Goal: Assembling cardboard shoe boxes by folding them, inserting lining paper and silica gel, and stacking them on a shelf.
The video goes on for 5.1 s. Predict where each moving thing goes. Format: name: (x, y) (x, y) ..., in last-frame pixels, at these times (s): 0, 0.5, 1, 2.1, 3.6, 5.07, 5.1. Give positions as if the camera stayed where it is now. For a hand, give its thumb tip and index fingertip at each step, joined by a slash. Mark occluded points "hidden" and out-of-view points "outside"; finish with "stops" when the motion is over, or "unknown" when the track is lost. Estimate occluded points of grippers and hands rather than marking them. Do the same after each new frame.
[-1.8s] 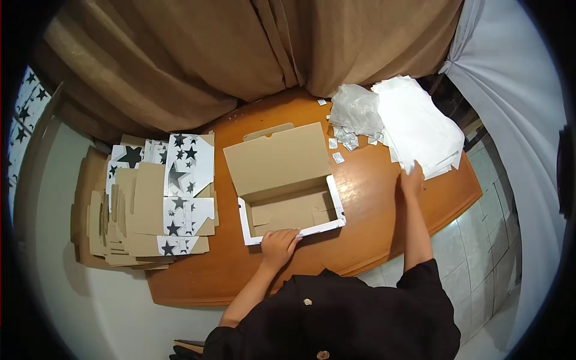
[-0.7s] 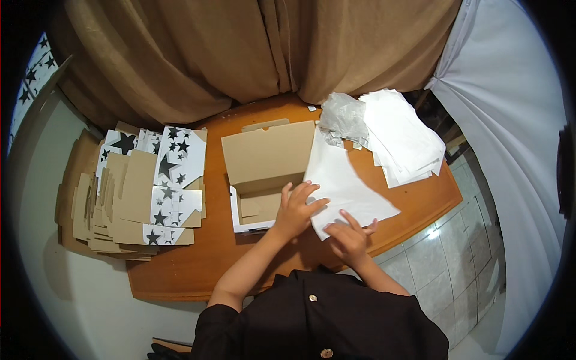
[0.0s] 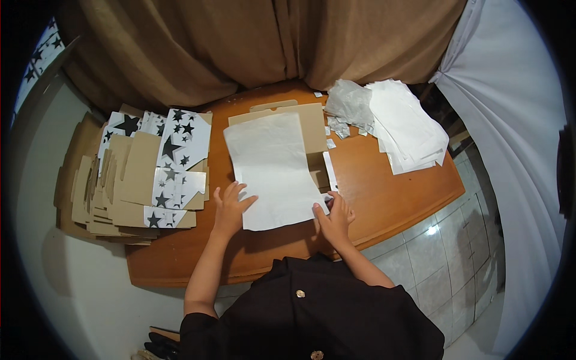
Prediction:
star-patterned cardboard shoe box: (315, 164) (315, 164) (315, 164) (279, 170) (283, 174) (278, 177) (277, 177)
white lining paper sheet: (273, 173) (282, 173) (292, 184) (286, 183) (282, 188) (281, 197) (281, 197)
small silica gel packet: (330, 143) (330, 143) (330, 143) (342, 148) hidden (281, 191) (281, 191)
left hand: (240, 205)/(253, 198) (290, 192)/(298, 178) (295, 202)/(308, 192) (288, 215)/(287, 214) (275, 193)/(278, 183) (263, 205)/(263, 201) (259, 207)/(258, 201)
right hand: (319, 207)/(330, 194) (333, 211)/(331, 209) (343, 198)/(342, 195) (341, 152)/(345, 150) (300, 183)/(300, 184) (303, 177)/(298, 170) (305, 170)/(300, 161)

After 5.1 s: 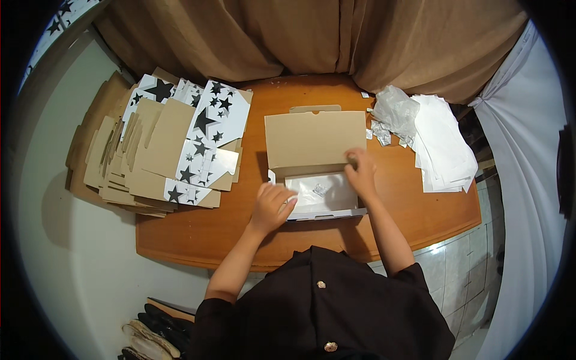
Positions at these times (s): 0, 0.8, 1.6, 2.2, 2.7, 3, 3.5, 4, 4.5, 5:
left hand: (295, 201)/(295, 195) (300, 213)/(314, 206) (297, 214)/(295, 202) (298, 198)/(295, 185) (298, 196)/(298, 187) (299, 201)/(298, 191) (296, 198)/(298, 191) (297, 197)/(299, 189) (295, 195)/(297, 188) (281, 197)/(278, 191)
right hand: (345, 171)/(341, 161) (349, 186)/(386, 160) (346, 206)/(355, 193) (346, 201)/(352, 191) (347, 198)/(353, 189) (346, 201)/(351, 191) (333, 202)/(336, 196) (323, 201)/(321, 195) (330, 185)/(332, 173) (346, 180)/(351, 170)

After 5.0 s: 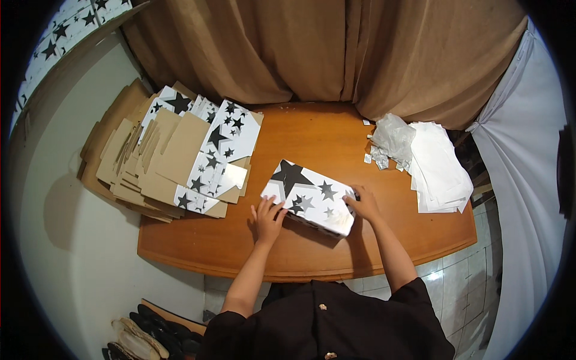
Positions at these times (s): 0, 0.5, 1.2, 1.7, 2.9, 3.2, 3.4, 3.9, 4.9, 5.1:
star-patterned cardboard shoe box: (311, 198) (280, 223) (195, 266) hidden hidden hidden hidden hidden hidden hidden
left hand: (284, 211)/(281, 205) (282, 254)/(259, 238) (221, 338)/(175, 310) unknown
right hand: (345, 199)/(350, 190) (314, 252)/(315, 236) (257, 287)/(259, 255) unknown

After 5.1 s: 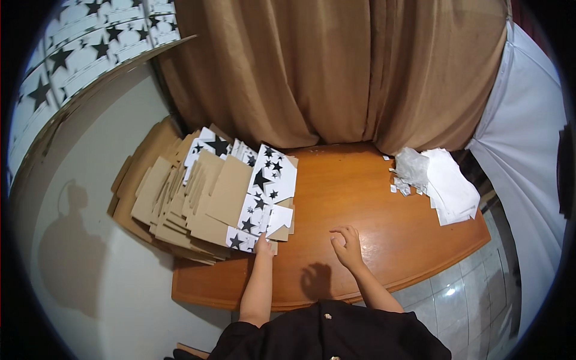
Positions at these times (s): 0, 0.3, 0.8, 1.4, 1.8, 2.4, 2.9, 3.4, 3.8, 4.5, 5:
star-patterned cardboard shoe box: (256, 196) (261, 189) (303, 189) (399, 214) (394, 216) (367, 234) (358, 254) (359, 255) (358, 246) (358, 243) (376, 227)
left hand: (264, 232)/(264, 237) (266, 226)/(267, 232) (247, 223)/(249, 221) (335, 206)/(329, 189) (337, 218)/(339, 209) (297, 229)/(302, 231) (308, 221)/(321, 221) (305, 220)/(319, 217) (309, 213)/(322, 208) (303, 214)/(305, 214) (346, 255)/(346, 238)
right hand: (334, 239)/(333, 233) (337, 248)/(337, 240) (390, 236)/(394, 228) (444, 237)/(448, 226) (420, 254)/(420, 236) (412, 263)/(411, 239) (407, 246)/(396, 243) (402, 239)/(391, 237) (393, 225)/(383, 230) (406, 218)/(403, 219) (401, 229)/(402, 216)

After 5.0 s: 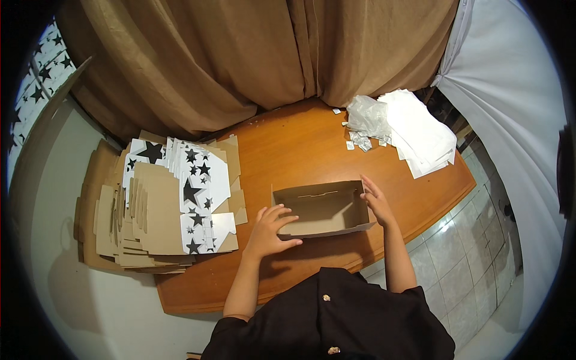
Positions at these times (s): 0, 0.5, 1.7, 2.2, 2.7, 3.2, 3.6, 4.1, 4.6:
star-patterned cardboard shoe box: (321, 210) (321, 208) (313, 204) (315, 207) (315, 206) (316, 206) (313, 185) (324, 211) (323, 219)
left hand: (300, 241)/(296, 222) (291, 218)/(277, 197) (302, 221)/(290, 203) (296, 214)/(274, 194) (294, 211)/(291, 200) (293, 208)/(272, 192) (257, 188)/(258, 185) (289, 247)/(282, 237) (286, 244)/(289, 230)
right hand: (363, 195)/(362, 178) (381, 190)/(373, 187) (348, 199)/(359, 176) (343, 197)/(351, 188) (339, 200)/(356, 182) (348, 193)/(356, 182) (379, 170)/(370, 176) (374, 232)/(376, 219) (366, 242)/(368, 221)

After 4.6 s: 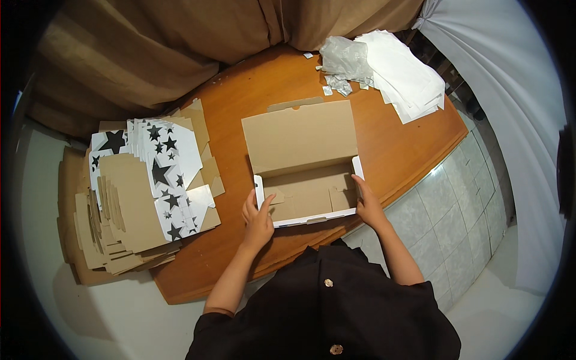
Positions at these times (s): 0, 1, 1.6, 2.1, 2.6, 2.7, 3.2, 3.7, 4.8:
star-patterned cardboard shoe box: (306, 178) (302, 169) (303, 150) (310, 144) (308, 138) (307, 138) (312, 135) stops
white lining paper sheet: (404, 72) (404, 72) (404, 72) (404, 72) (403, 73) (403, 72) (405, 72) (414, 123) (335, 136)
left hand: (269, 211)/(269, 195) (309, 203)/(309, 185) (317, 168)/(312, 162) (346, 182)/(340, 177) (345, 172)/(338, 171) (345, 172)/(338, 171) (349, 164)/(343, 160) (394, 141)/(383, 151) (305, 187)/(299, 198)
right hand: (356, 198)/(356, 175) (315, 189)/(315, 177) (364, 152)/(360, 146) (366, 140)/(361, 136) (405, 111)/(407, 102) (405, 108)/(407, 100) (405, 103)/(406, 103) (397, 159)/(398, 160) (361, 139)/(366, 123)

